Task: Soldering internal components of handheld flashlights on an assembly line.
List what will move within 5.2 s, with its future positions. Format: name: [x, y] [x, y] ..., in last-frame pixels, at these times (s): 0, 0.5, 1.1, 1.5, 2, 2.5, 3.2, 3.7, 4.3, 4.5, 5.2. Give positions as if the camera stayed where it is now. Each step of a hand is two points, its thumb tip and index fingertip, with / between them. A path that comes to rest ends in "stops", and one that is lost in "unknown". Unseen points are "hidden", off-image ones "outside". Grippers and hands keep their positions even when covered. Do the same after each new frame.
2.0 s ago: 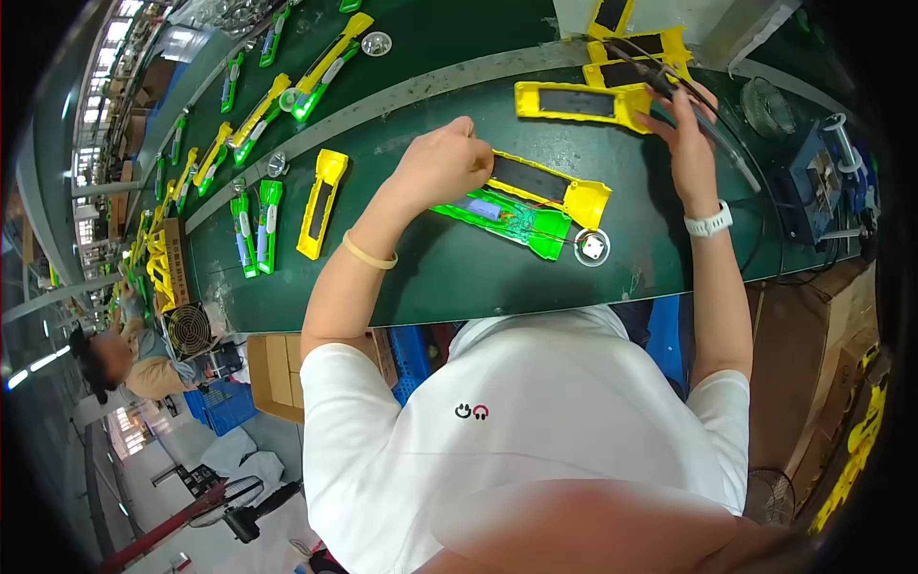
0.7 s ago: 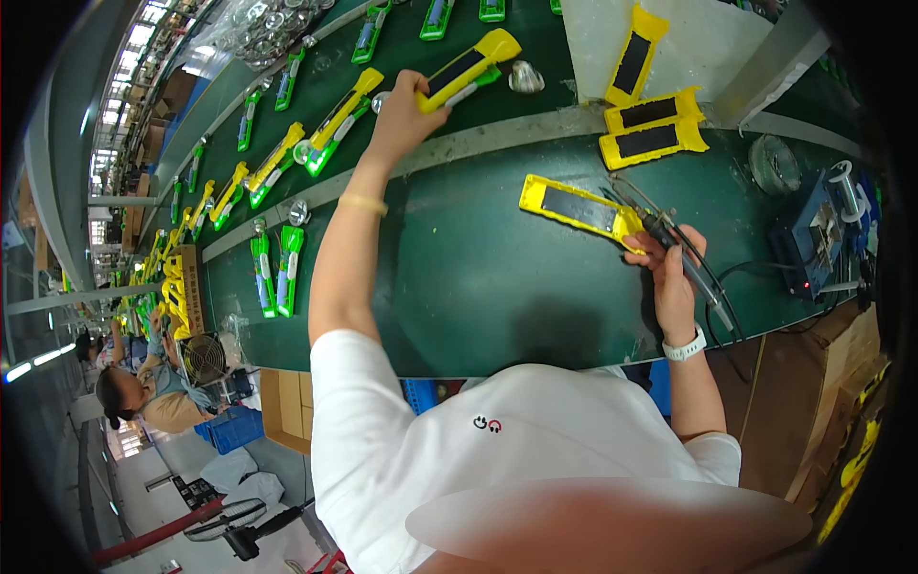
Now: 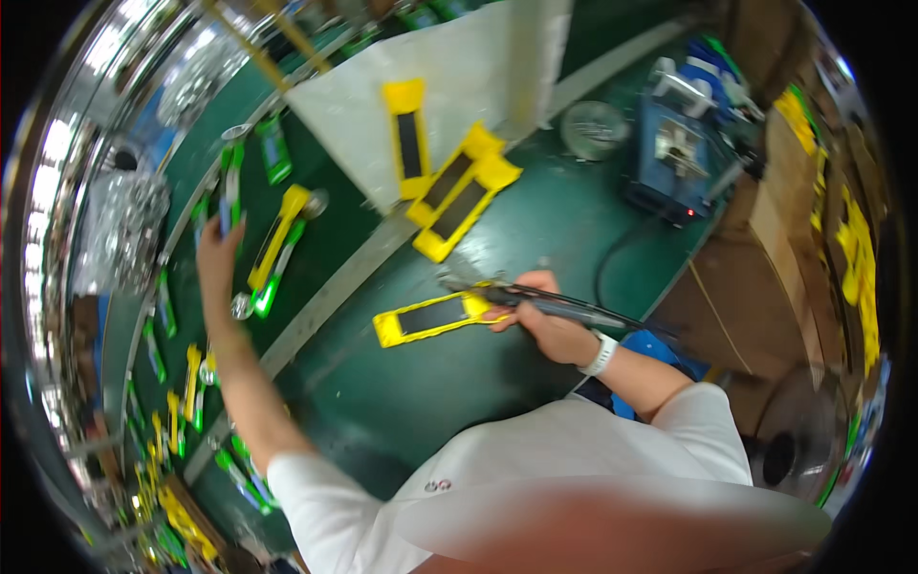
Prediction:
soldering iron with solder feeder: [542, 300] [552, 317] [558, 329] [538, 348] [535, 345] [546, 338] [549, 341] [540, 346] [579, 298] [581, 293] [557, 311]
yellow flashlight half-shell: [435, 316] [419, 351] stops
green flashlight body with reflector: [231, 187] [442, 394] [429, 391] [432, 387] [431, 388] [430, 388] [429, 385] [429, 385] [430, 382] [430, 382] [410, 389]
left hand: [243, 227]/[229, 219] [413, 415]/[399, 381] [447, 394]/[442, 387] [438, 393]/[434, 388] unknown
right hand: [522, 305]/[515, 289] [522, 322]/[506, 313] [565, 322]/[558, 315] [526, 350]/[536, 332] [519, 354]/[529, 333] [536, 343]/[543, 323] [532, 344]/[542, 325] [519, 357]/[528, 339] [586, 298]/[582, 283] [590, 287]/[583, 278] [545, 312]/[551, 295]

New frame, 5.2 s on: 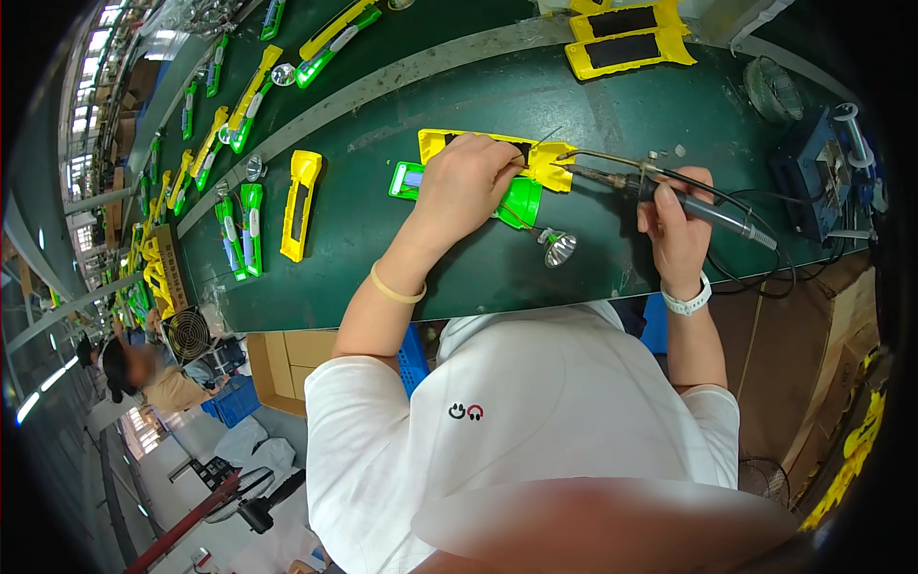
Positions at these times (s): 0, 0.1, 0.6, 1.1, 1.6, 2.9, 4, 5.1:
soldering iron with solder feeder: [671, 197] [661, 189] [630, 178] [634, 148] [650, 172] [653, 224] [642, 186] [576, 192]
yellow flashlight half-shell: [498, 155] [495, 155] [495, 155] [495, 159] [517, 175] [518, 180] [516, 187] [482, 176]
green flashlight body with reflector: [468, 192] [466, 193] [466, 193] [466, 194] [482, 212] stops
left hand: [513, 167]/[512, 160] [516, 168]/[513, 164] [512, 166]/[512, 162] [513, 165]/[511, 160] [526, 187]/[525, 175] [524, 195]/[524, 191] [522, 197]/[522, 194] [450, 181]/[455, 173]
right hand: [662, 188]/[672, 178] [642, 183]/[656, 170] [603, 175]/[622, 165] [599, 133]/[612, 119] [629, 159]/[637, 145] [622, 219]/[640, 208] [620, 174]/[630, 163] [548, 191]/[571, 177]

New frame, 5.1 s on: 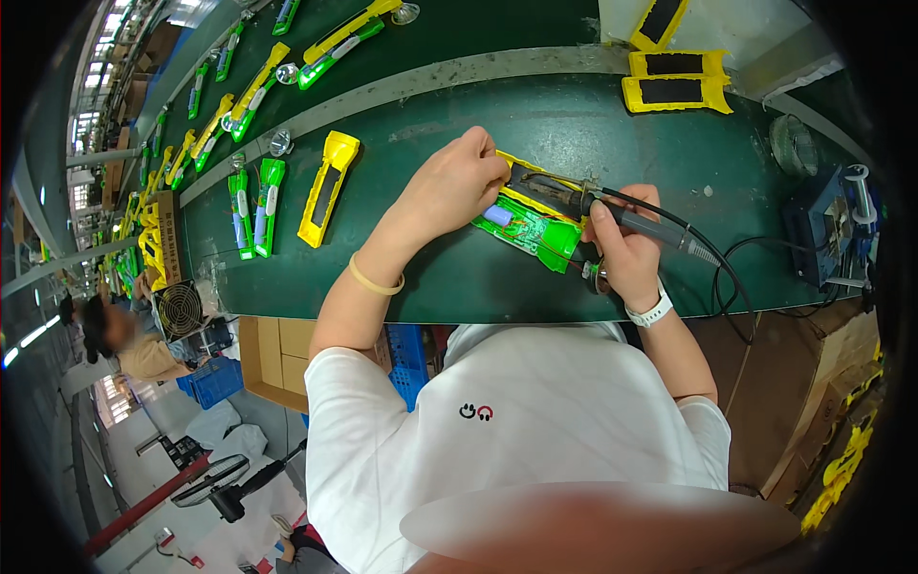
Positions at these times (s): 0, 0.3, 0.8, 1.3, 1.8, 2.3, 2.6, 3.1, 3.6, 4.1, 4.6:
soldering iron with solder feeder: [617, 215] [601, 213] [727, 165] [731, 114] [724, 144] [712, 144] [709, 156] [713, 157] [714, 186] [720, 239] [687, 242]
yellow flashlight half-shell: [528, 187] [525, 185] [558, 200] [565, 201] [557, 235] outside stops
green flashlight body with reflector: [519, 228] [519, 228] [519, 228] [519, 228] [520, 243] outside [467, 11] stops
yellow flashlight half-shell: [674, 95] [674, 95] [674, 95] [615, 120] [607, 116] [601, 121] [596, 135] [594, 131] [552, 137] stops
green flashlight body with reflector: hidden hidden hidden hidden hidden outside outside outside [570, 193] [572, 182] [571, 182]
left hand: [493, 187]/[499, 179] [493, 187]/[498, 181] [494, 184]/[498, 178] [496, 181]/[498, 178] [499, 215]/[512, 187] [458, 23]/outside outside [454, 34]/outside [526, 201]/[541, 160] [569, 214]/[577, 200] [571, 190]/[574, 182]
right hand: [592, 211]/[612, 200] [582, 213]/[601, 203] [732, 166]/[732, 153] [738, 111]/[730, 90] [728, 140]/[721, 117] [714, 143]/[707, 122] [711, 155]/[703, 134] [712, 146]/[702, 129] [713, 175]/[696, 162] [727, 232]/[724, 222] [674, 231]/[690, 226]

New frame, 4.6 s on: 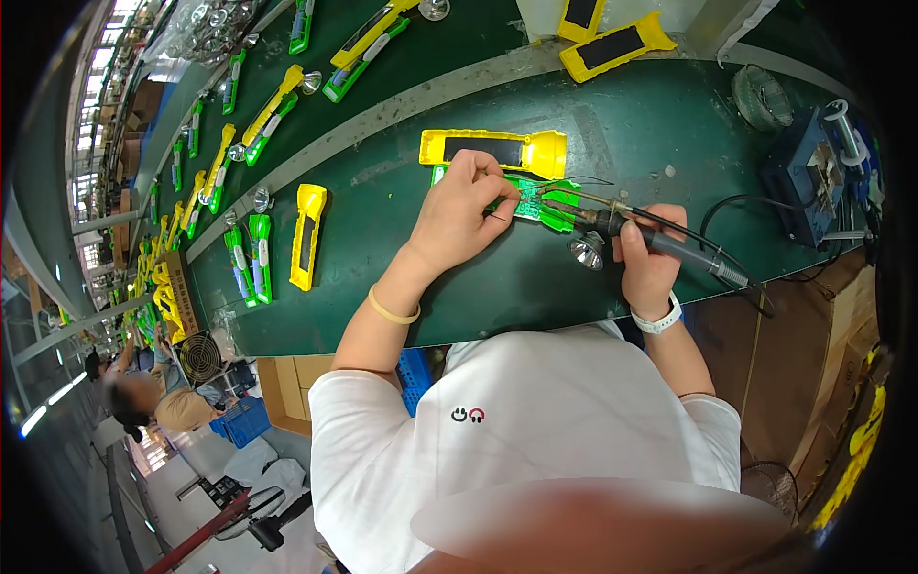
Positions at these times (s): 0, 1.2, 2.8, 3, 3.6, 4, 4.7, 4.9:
soldering iron with solder feeder: [641, 235] [646, 231] [649, 231] [659, 231] [716, 217] [716, 218] [708, 202] [678, 187]
yellow flashlight half-shell: [493, 151] [493, 151] [493, 151] [493, 151] [493, 151] [493, 151] [515, 147] [524, 176]
green flashlight body with reflector: [506, 198] [513, 195] [521, 192] [522, 193] [522, 189] [528, 192] [488, 180] [495, 203]
left hand: [507, 207]/[508, 198] [514, 205]/[513, 198] [510, 217]/[528, 202] [512, 216]/[530, 201] [584, 184]/[583, 171] [575, 189]/[577, 177] [533, 163]/[529, 158] [541, 192]/[541, 186]
right hand: [623, 227]/[643, 217] [630, 223]/[646, 217] [626, 224]/[644, 214] [635, 224]/[652, 214] [719, 214]/[725, 205] [721, 212]/[719, 206] [705, 194]/[706, 182] [665, 177]/[674, 162]

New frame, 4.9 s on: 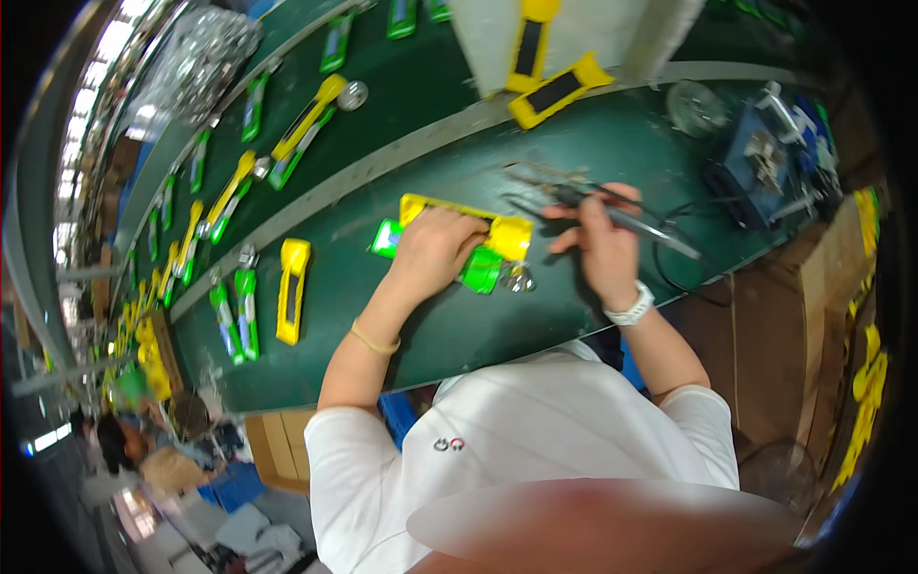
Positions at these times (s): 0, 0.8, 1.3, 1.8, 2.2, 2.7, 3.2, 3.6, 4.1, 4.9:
soldering iron with solder feeder: [602, 211] [625, 256] [601, 261] [623, 248] [601, 234] [608, 222] [566, 235] [537, 238] [534, 239] [647, 222]
yellow flashlight half-shell: [466, 225] [484, 236] [483, 236] [485, 230] [485, 241] [492, 232] [484, 232] [472, 229] [474, 228] [488, 235]
green flashlight body with reflector: [438, 255] [453, 264] [453, 265] [454, 261] [456, 271] stops
left hand: [477, 239]/[476, 234] [495, 247]/[496, 244] [493, 249]/[491, 245] [495, 243]/[491, 240] [497, 252]/[494, 249] [469, 255]/[462, 238] [442, 230]/[439, 224] stops
right hand: [588, 204]/[596, 189] [609, 254]/[621, 242] [573, 262]/[591, 250] [605, 247]/[621, 232] [576, 228]/[584, 213] [586, 218]/[594, 203] [548, 237]/[565, 217] [517, 242]/[534, 224] [514, 245]/[531, 227] [633, 212]/[642, 208]

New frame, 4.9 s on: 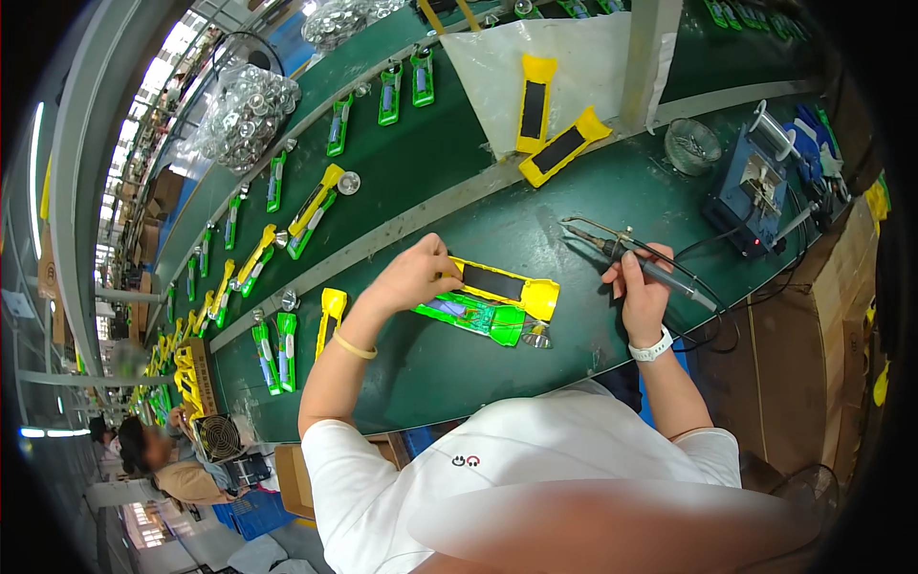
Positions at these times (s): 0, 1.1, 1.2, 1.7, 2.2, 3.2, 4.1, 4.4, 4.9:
soldering iron with solder feeder: [641, 264] [656, 274] [656, 273] [685, 273] [696, 264] [635, 278] [606, 300] [613, 294] [619, 292]
yellow flashlight half-shell: [499, 286] [392, 153] stops
yellow flashlight half-shell: [564, 148] [564, 148] [564, 148] [564, 148] [559, 196] [499, 256] stops
green flashlight body with reflector: [389, 95] [389, 95] [389, 95] [393, 84] [574, 231] [502, 301] stops
left hand: [453, 283]/[458, 273] [390, 153]/[385, 140] [393, 129]/[375, 113] [402, 125]/[379, 105] [541, 257]/[540, 226] [489, 312]/[489, 285] [506, 307]/[503, 299] [506, 308]/[504, 299] [492, 326]/[486, 316]
right hand: [627, 256]/[636, 251] [649, 266]/[657, 257] [648, 267]/[656, 258] [686, 271]/[694, 258] [702, 270]/[704, 258] [633, 272]/[640, 259] [582, 303]/[599, 289] [596, 295]/[611, 282] [604, 290]/[619, 279]

